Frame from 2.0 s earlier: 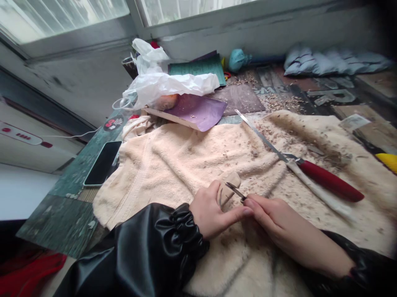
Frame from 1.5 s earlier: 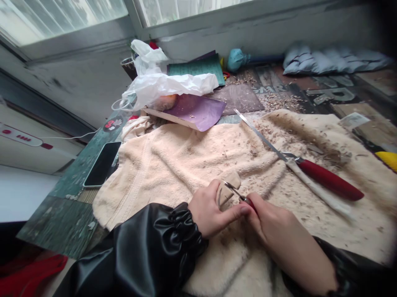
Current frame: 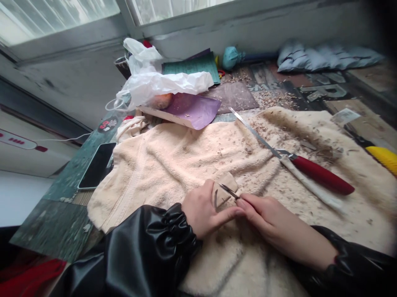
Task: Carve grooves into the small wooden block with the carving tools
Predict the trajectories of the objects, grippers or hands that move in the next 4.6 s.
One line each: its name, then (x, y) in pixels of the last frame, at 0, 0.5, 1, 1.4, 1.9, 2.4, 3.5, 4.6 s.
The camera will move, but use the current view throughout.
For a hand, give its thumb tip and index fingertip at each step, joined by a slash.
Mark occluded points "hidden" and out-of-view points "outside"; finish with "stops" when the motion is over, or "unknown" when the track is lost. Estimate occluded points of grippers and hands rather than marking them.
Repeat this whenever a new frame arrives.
small wooden block: (224, 192) (223, 190) (224, 193) (222, 190) (219, 185) (220, 186) stops
left hand: (241, 208)/(216, 199) (239, 201)/(218, 199) (241, 207)/(217, 203) (239, 203)/(213, 203) (239, 198)/(213, 199) stops
right hand: (235, 202)/(246, 221) (236, 202)/(241, 215) (235, 204)/(245, 224) (238, 208)/(241, 211) (238, 206)/(240, 206) (237, 206)/(241, 207) (237, 203)/(242, 209) (230, 196)/(237, 217)

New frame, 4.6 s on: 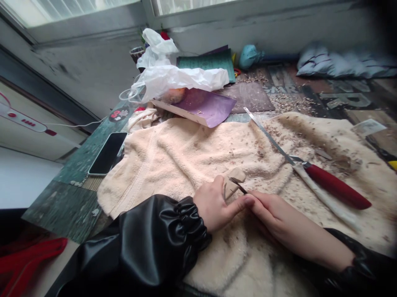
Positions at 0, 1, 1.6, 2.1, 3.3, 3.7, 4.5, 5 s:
small wooden block: (233, 185) (230, 188) (230, 187) (235, 196) stops
short red-handled carving knife: (249, 196) (253, 201) (262, 205) (259, 211) (260, 212) (259, 211) (258, 211) (254, 210)
left hand: (251, 196)/(228, 195) (257, 203)/(231, 200) (249, 196)/(229, 200) (248, 209)/(229, 198) (245, 201)/(223, 199) (249, 202)/(223, 196) (245, 200)/(224, 200) (250, 205)/(227, 200)
right hand: (243, 196)/(246, 217) (245, 200)/(247, 215) (250, 206)/(253, 211) (254, 211)/(259, 225) (249, 214)/(259, 229) (245, 210)/(258, 226) (245, 210)/(251, 220) (243, 209)/(252, 230)

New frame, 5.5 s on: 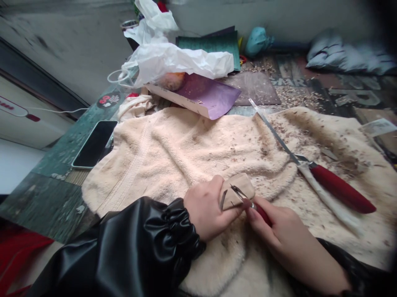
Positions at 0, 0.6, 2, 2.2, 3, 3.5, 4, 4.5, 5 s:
small wooden block: (236, 192) (236, 193) (237, 191) (233, 187) (235, 191) (237, 194) (235, 189) (234, 190) (227, 182)
short red-handled carving knife: (261, 212) (259, 213) (260, 210) (262, 211) (265, 214) (264, 217) (264, 217) (269, 218) (271, 219)
left hand: (249, 201)/(223, 199) (250, 202)/(226, 203) (250, 201)/(225, 201) (255, 204)/(222, 201) (258, 209)/(224, 202) (257, 209)/(225, 204) (252, 204)/(223, 200) (256, 208)/(222, 202) (259, 212)/(230, 202)
right hand: (247, 209)/(253, 225) (244, 209)/(246, 224) (246, 210)/(251, 219) (249, 211)/(256, 233) (253, 218)/(259, 239) (249, 218)/(255, 240) (249, 214)/(255, 226) (252, 215)/(260, 235) (254, 218)/(265, 238)

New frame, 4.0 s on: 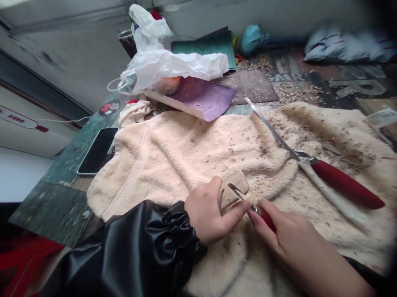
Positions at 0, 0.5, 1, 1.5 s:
small wooden block: (233, 190) (232, 190) (223, 183) (224, 181)
short red-handled carving knife: (264, 217) (269, 218) (270, 219) (277, 225)
left hand: (251, 204)/(222, 201) (255, 208)/(221, 203) (254, 212)/(228, 203) (236, 193)/(227, 186)
right hand: (249, 214)/(257, 226) (252, 215)/(262, 235) (253, 218)/(265, 238) (250, 225)/(258, 228)

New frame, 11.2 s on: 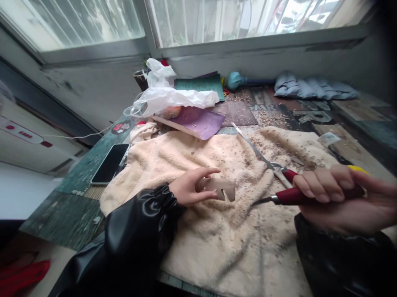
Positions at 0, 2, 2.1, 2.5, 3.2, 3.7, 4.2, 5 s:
small wooden block: (218, 189) (220, 183) (219, 182) (215, 178) (217, 183) (220, 187) (215, 180) (218, 177)
short red-handled carving knife: hidden hidden hidden (268, 188) (253, 199) (252, 200) (252, 199) (258, 185)
left hand: (218, 198)/(221, 175) (229, 196)/(225, 175) (229, 194)/(224, 175) (224, 191)/(221, 170) (224, 197)/(226, 177) (228, 200)/(226, 193) (221, 193)/(223, 187) (223, 187)/(219, 183)

